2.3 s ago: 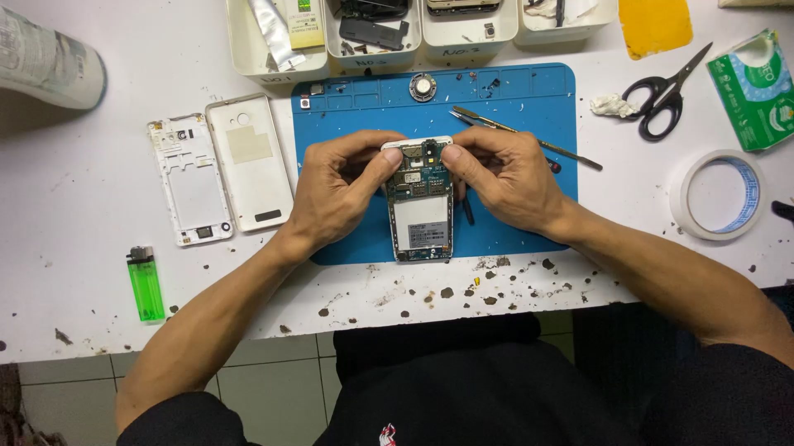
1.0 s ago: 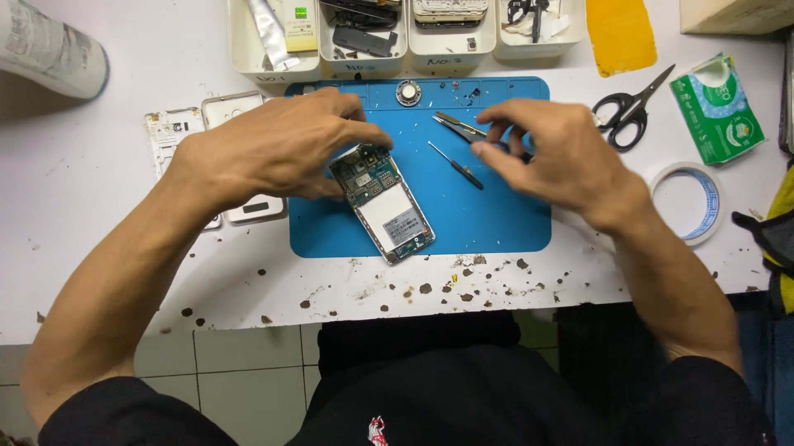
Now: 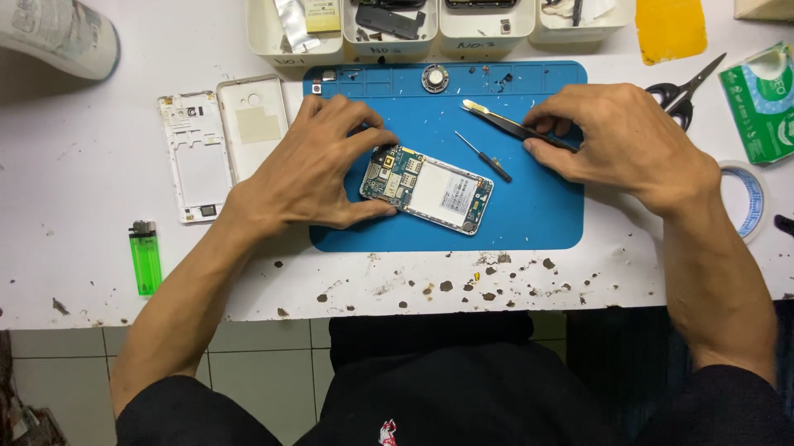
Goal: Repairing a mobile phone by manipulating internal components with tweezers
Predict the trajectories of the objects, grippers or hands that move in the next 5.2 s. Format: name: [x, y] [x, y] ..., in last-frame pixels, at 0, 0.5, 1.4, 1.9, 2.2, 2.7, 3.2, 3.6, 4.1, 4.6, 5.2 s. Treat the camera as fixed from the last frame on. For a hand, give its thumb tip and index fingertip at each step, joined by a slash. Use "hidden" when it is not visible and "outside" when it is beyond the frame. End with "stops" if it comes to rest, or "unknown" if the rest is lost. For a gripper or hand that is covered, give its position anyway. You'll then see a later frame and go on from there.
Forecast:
opened smartphone with exposed circuit board: [427, 190] [433, 171] [438, 164] stops
black tweezers: [519, 130] [523, 122] [519, 112] [485, 120] [471, 118] [493, 178] [471, 202] [471, 202] [481, 206] [473, 201] [466, 207]
left hand: [395, 217]/[396, 139] [412, 219]/[377, 142] [394, 208]/[388, 131] [385, 205]/[389, 134] [384, 204]/[388, 135] [386, 204]/[389, 133] [386, 203]/[388, 134] [385, 206]/[390, 133] [411, 198]/[404, 190] [374, 160]/[349, 154] [385, 202]/[394, 144]
right hand: [532, 147]/[530, 121] [532, 135]/[530, 106] [542, 112]/[536, 94] [479, 122]/[484, 89] [446, 129]/[440, 108] [453, 187]/[445, 181] [438, 212]/[433, 198] [440, 215]/[433, 201] [445, 221]/[438, 202] [440, 213]/[434, 197] [438, 219]/[430, 204]

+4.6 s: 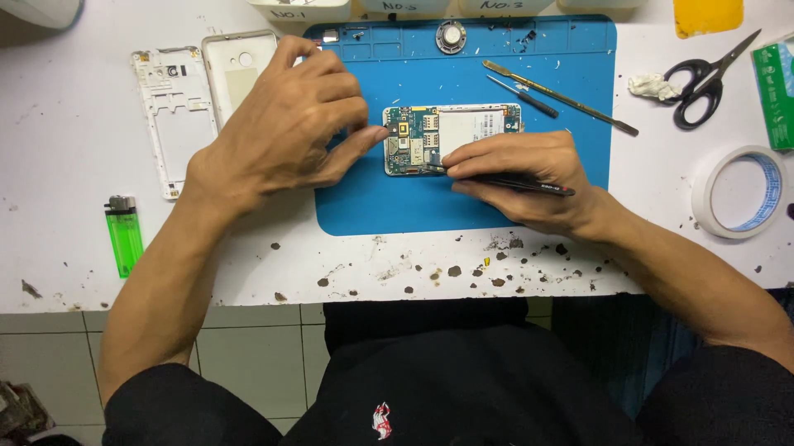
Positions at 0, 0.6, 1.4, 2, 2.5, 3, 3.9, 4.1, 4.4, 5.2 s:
black tweezers: [501, 181] [492, 187] [496, 175] [490, 190] [491, 179] [492, 164] [500, 170] stops
left hand: [384, 132]/[355, 124] [394, 178]/[405, 114] [394, 180]/[405, 115] [394, 179]/[408, 113] [394, 179]/[408, 113] [405, 168]/[405, 117] [412, 165]/[405, 115] [409, 161]/[406, 114] [400, 178]/[406, 115] [397, 182]/[405, 112]
right hand: [455, 192]/[451, 175] [452, 199]/[446, 182] [453, 185]/[450, 168] [452, 197]/[443, 182] [451, 190]/[445, 175] [452, 177]/[445, 157] [457, 178]/[454, 163] [455, 181]/[452, 164] [452, 183]/[452, 168] [476, 181]/[468, 167]

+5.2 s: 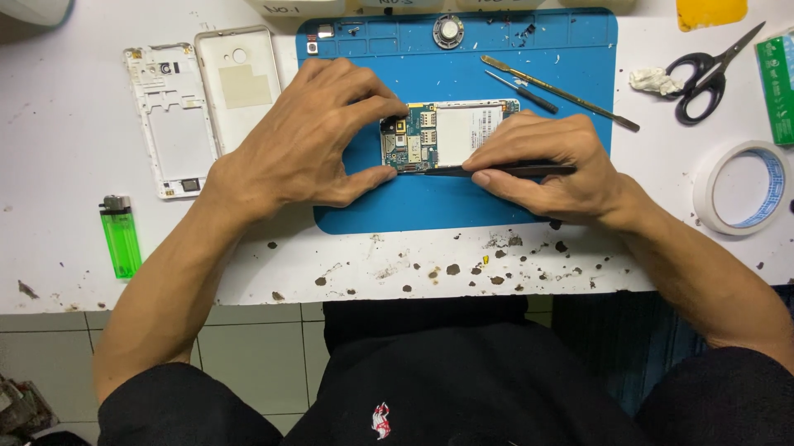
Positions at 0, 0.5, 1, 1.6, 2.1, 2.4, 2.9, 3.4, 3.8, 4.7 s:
black tweezers: [495, 171] [496, 168] [496, 171] [481, 173] [470, 175] [469, 176] [469, 176] [467, 176] [465, 178] [457, 178]
right hand: [475, 179]/[466, 165] [477, 177]/[471, 161] [487, 178]/[468, 162] [477, 185]/[467, 161] [456, 185]/[455, 165] [457, 186]/[456, 166] [461, 184]/[457, 168] [457, 189]/[454, 166] [452, 184]/[451, 167] [455, 179]/[449, 166]

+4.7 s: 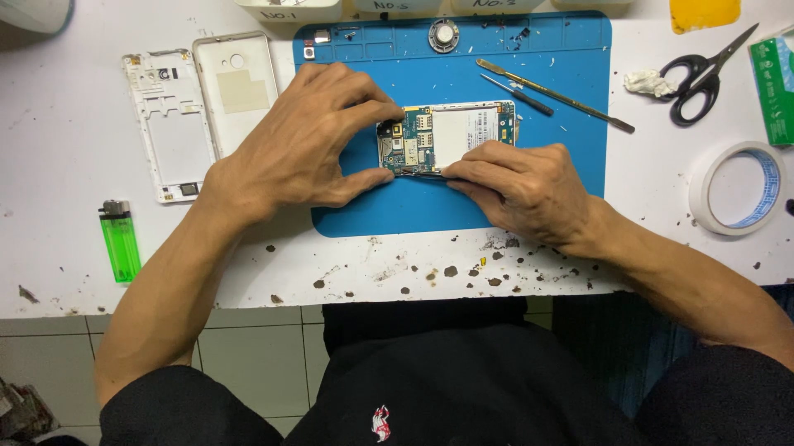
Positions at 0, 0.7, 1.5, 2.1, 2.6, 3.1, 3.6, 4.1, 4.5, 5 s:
right hand: [452, 181]/[446, 169] [449, 184]/[448, 168] [459, 178]/[447, 173] [470, 168]/[462, 159] [466, 170]/[457, 162] [469, 174]/[455, 166] [465, 168]/[460, 158] [462, 176]/[456, 164] [462, 177]/[451, 166] [473, 166]/[450, 170]

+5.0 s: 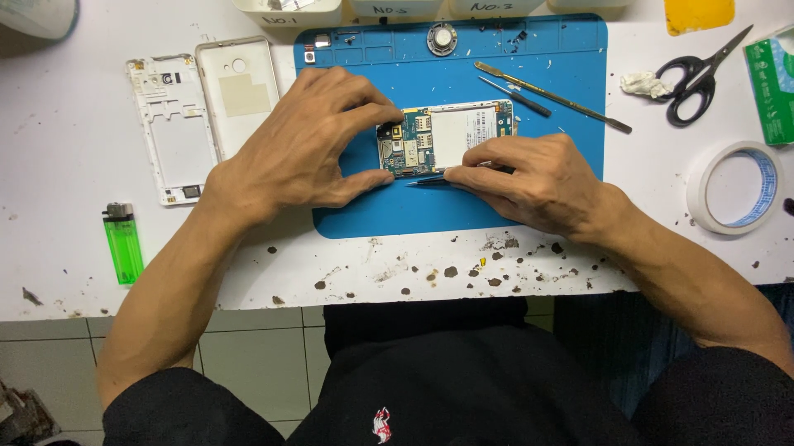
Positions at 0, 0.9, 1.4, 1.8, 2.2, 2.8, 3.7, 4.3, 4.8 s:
black tweezers: [447, 182] [466, 162] [455, 168] [451, 166] [446, 163] [454, 159] [464, 161] [471, 161] [484, 143]
right hand: [471, 167]/[450, 171] [469, 170]/[470, 150] [455, 179]/[455, 157] [453, 171]/[452, 153] [451, 164]/[449, 155] [453, 167]/[451, 146] [451, 167]/[448, 149] [453, 172]/[452, 156] [474, 153]/[472, 117]

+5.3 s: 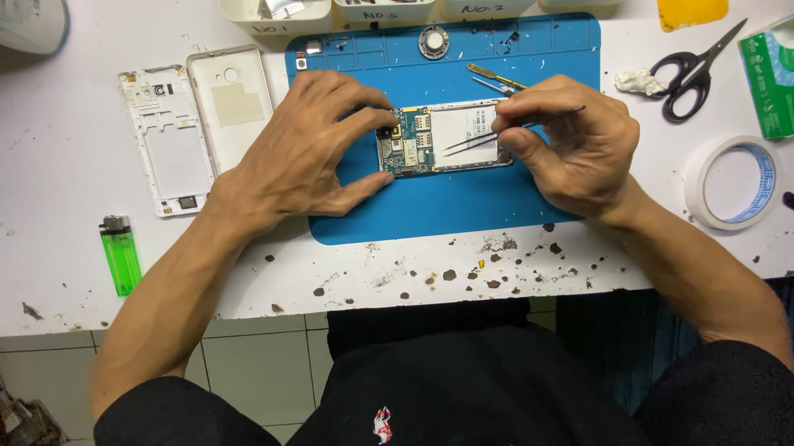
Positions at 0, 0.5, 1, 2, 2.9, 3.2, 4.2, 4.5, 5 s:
black tweezers: [514, 128] [515, 139] [542, 109] [487, 167] stops
right hand: [503, 134]/[508, 111] [494, 144]/[491, 129] [508, 120]/[495, 110] [459, 177]/[458, 158] [465, 174]/[457, 159] [465, 174]/[457, 159] [471, 176]/[466, 157] stops

